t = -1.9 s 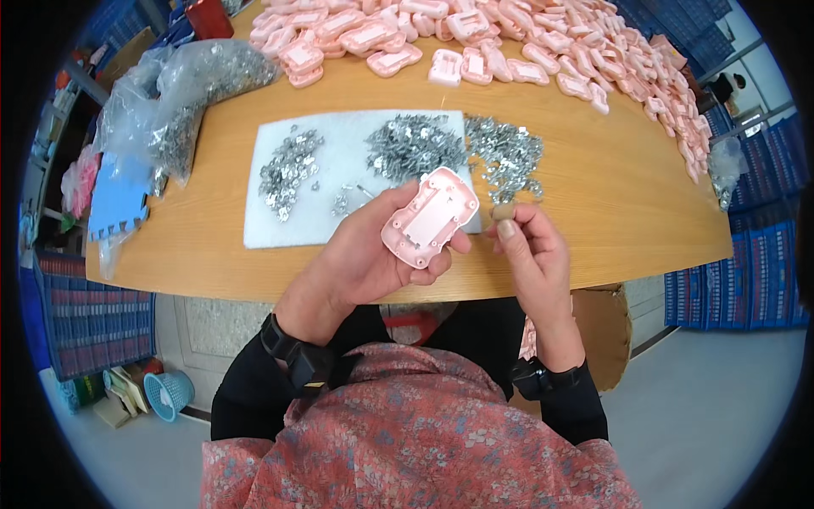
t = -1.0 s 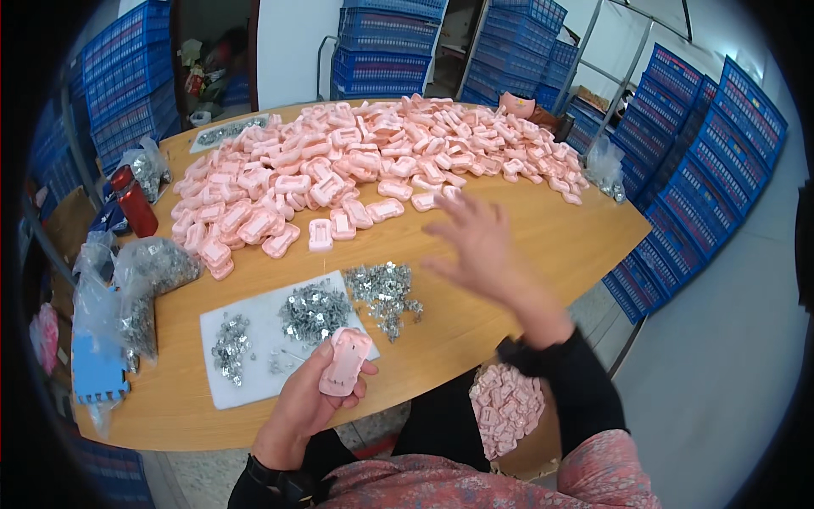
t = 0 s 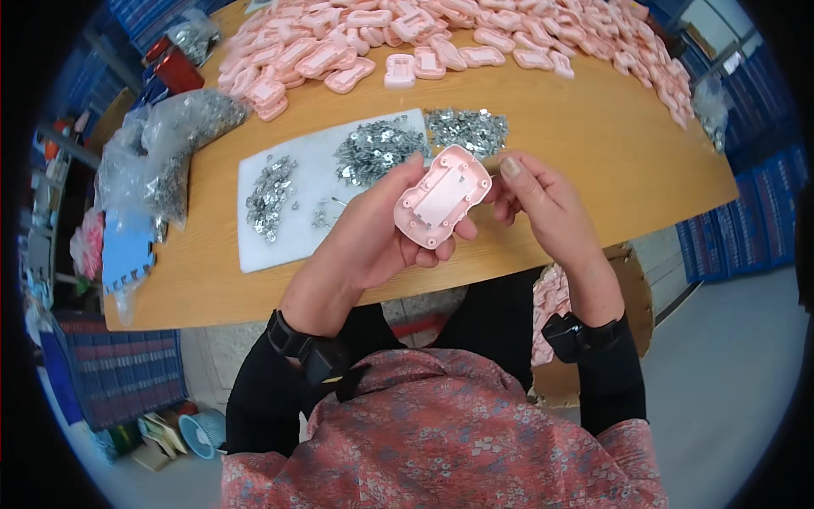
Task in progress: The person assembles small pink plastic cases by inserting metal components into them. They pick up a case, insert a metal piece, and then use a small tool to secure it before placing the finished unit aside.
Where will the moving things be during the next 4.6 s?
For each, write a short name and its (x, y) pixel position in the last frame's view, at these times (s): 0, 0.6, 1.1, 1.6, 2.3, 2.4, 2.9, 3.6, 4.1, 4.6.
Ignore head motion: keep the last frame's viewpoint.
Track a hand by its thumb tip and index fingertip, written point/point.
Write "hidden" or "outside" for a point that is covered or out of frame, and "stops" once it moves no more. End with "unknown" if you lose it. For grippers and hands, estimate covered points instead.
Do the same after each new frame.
pink plastic case: (443, 197) (537, 248) (558, 259) (540, 264) (542, 268) (542, 270) (542, 271) (553, 268) (565, 279) hidden
left hand: (413, 157)/(467, 185) (558, 195)/(546, 228) (550, 248)/(550, 227) (532, 230)/(535, 233) (536, 249)/(536, 244) (534, 249)/(534, 244) (529, 246)/(533, 249) (532, 228)/(544, 252) (521, 228)/(531, 253) (452, 177)/(449, 173)
right hand: (508, 161)/(489, 183) (584, 212)/(535, 235) (593, 244)/(555, 263) (580, 253)/(539, 271) (582, 259)/(537, 273) (582, 262)/(537, 275) (582, 264)/(539, 275) (591, 268)/(550, 277) (601, 282)/(563, 289) (606, 295)/(606, 285)

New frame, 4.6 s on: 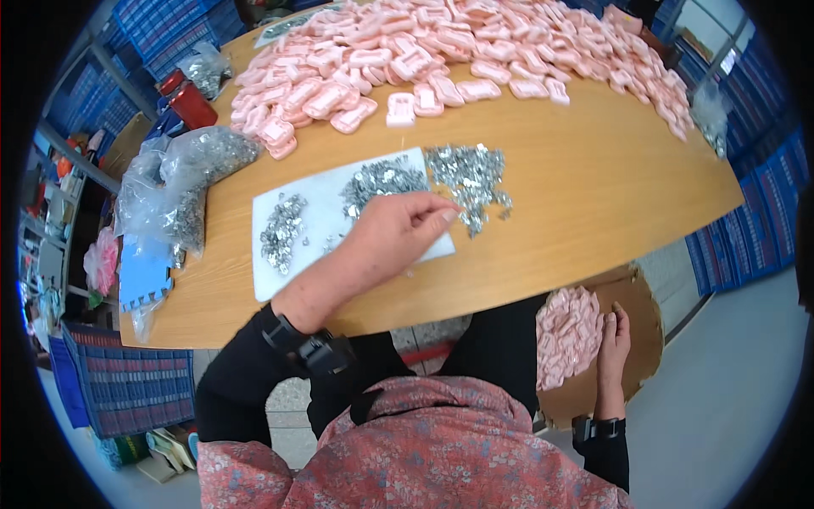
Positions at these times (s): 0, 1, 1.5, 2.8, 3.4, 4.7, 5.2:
pink plastic case: (401, 109) (446, 192) (372, 319) (359, 254) (360, 261) (361, 269) (350, 283)
left hand: (446, 214)/(445, 210) (424, 226)/(428, 162) (371, 307)/(402, 283) (373, 268)/(364, 226) (341, 241)/(362, 216) (320, 243)/(361, 223) (317, 252)/(361, 237)
right hand: (609, 315)/(610, 305) (488, 238)/(479, 218) (394, 301)/(392, 285) (392, 260)/(392, 245) (415, 238)/(417, 216) (486, 84)/(487, 47) (356, 257)/(348, 225)

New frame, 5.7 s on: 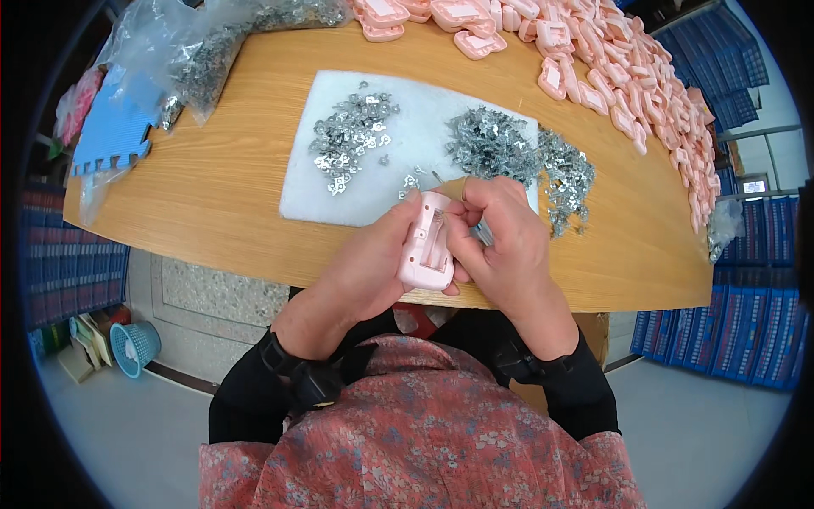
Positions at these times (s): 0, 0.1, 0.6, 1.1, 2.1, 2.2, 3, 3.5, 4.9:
pink plastic case: (429, 242) (432, 240) (433, 244) (430, 242) (427, 253) (429, 256) (345, 223) (327, 233) (329, 221)
small metal contact: (443, 216) (442, 215) (440, 210) (440, 215) hidden hidden hidden hidden (326, 199)
left hand: (410, 189)/(462, 210) (413, 190)/(461, 212) (417, 191)/(462, 212) (418, 188)/(459, 190) (442, 217)/(479, 235) (444, 218)/(480, 238) (333, 172)/(367, 154) (311, 199)/(351, 178) (291, 176)/(352, 164)
right hand: (455, 217)/(460, 200) (456, 216)/(457, 200) (458, 222)/(446, 198) (470, 216)/(472, 194) (469, 240)/(473, 223) (467, 239)/(472, 224) (530, 228)/(540, 216) (447, 198)/(442, 186) (393, 157)/(400, 136)

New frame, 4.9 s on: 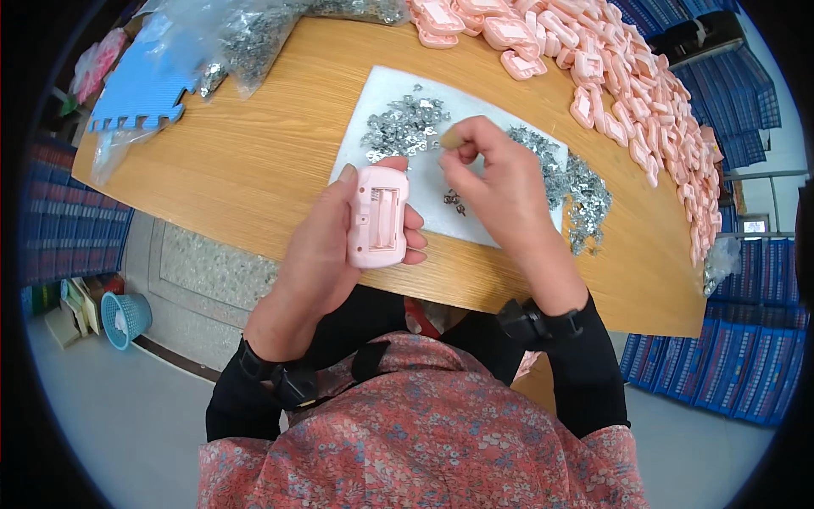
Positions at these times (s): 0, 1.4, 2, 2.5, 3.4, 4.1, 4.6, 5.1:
pink plastic case: (378, 216) (444, 252) (406, 242) (415, 254) (526, 247) (495, 303) (501, 272) (498, 251)
small metal contact: (441, 149) hidden (437, 227) (448, 254) hidden hidden hidden hidden
small metal spring contact: hidden hidden hidden hidden hidden hidden (584, 243) (540, 265)
left hand: (347, 166)/(406, 165) (432, 214)/(452, 187) (419, 203)/(457, 213) (420, 210)/(466, 233) (509, 215)/(520, 198) (519, 271)/(516, 278) (524, 264)/(527, 241) (528, 265)/(526, 221)
right hand: (445, 165)/(455, 146) (480, 220)/(480, 195) (473, 234)/(475, 204) (473, 238)/(468, 222) (506, 317)/(554, 271) (593, 259)/(601, 253) (588, 252)/(594, 247) (550, 269)/(559, 261)

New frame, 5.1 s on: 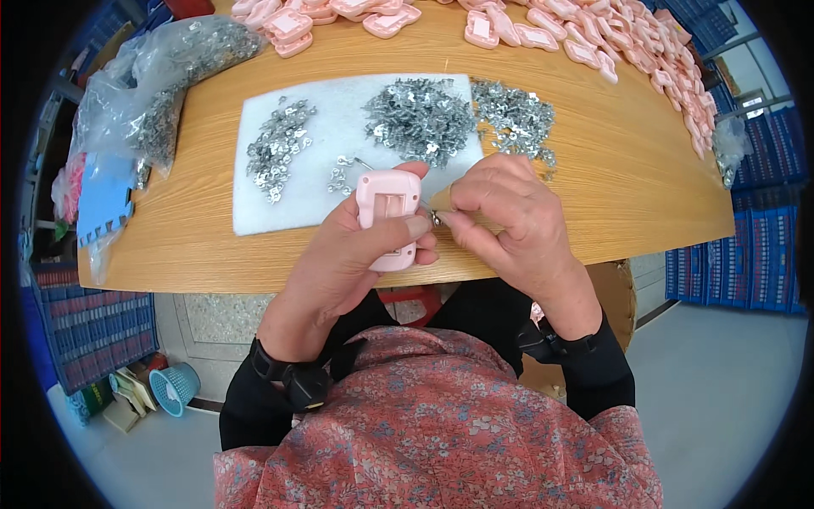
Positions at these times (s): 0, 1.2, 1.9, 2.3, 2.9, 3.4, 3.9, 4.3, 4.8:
pink plastic case: (388, 219) (401, 241) (407, 243) (407, 247) (406, 254) (366, 244) (366, 244) (368, 234) (369, 223)
small metal spring contact: (435, 218) (410, 210) (415, 212) (416, 217) hidden hidden hidden hidden hidden
left hand: (418, 222)/(422, 174) (369, 187)/(428, 196) (378, 187)/(428, 189) (379, 184)/(426, 183) (398, 221)/(416, 207) (372, 211)/(420, 213) (367, 209)/(414, 212) (371, 192)/(421, 198) (371, 181)/(405, 179)
right hand: (454, 217)/(455, 204) (428, 216)/(434, 208) (436, 203)/(437, 185) (428, 216)/(421, 208) (435, 216)/(438, 188) (412, 229)/(422, 196) (418, 223)/(424, 206) (431, 230)/(421, 213) (415, 273)/(403, 257)

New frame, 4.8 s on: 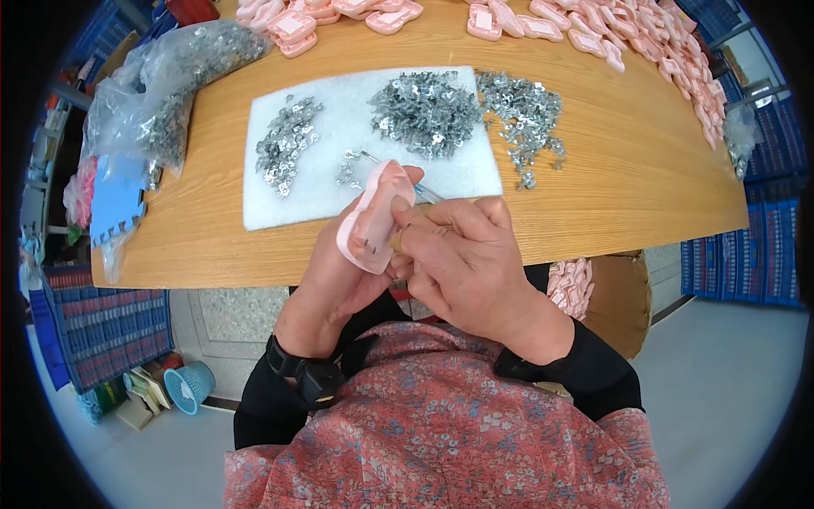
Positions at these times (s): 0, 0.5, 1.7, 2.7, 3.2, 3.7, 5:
pink plastic case: (394, 17) (394, 17) (393, 14) (517, 252) (361, 243) (350, 237) (399, 208)
small metal spring contact: hidden hidden hidden hidden hidden (530, 185) (448, 204)
left hand: (375, 174)/(411, 172) (388, 187)/(445, 184) (392, 35)/(386, 31) (472, 300)/(480, 276) (389, 266)/(380, 182) (367, 223)/(386, 187) (443, 215)/(444, 166)
right hand: (421, 264)/(407, 248) (481, 238)/(478, 223) (607, 276)/(609, 267) (550, 206)/(513, 185) (495, 189)/(507, 159) (540, 189)/(545, 176) (462, 209)/(466, 187)

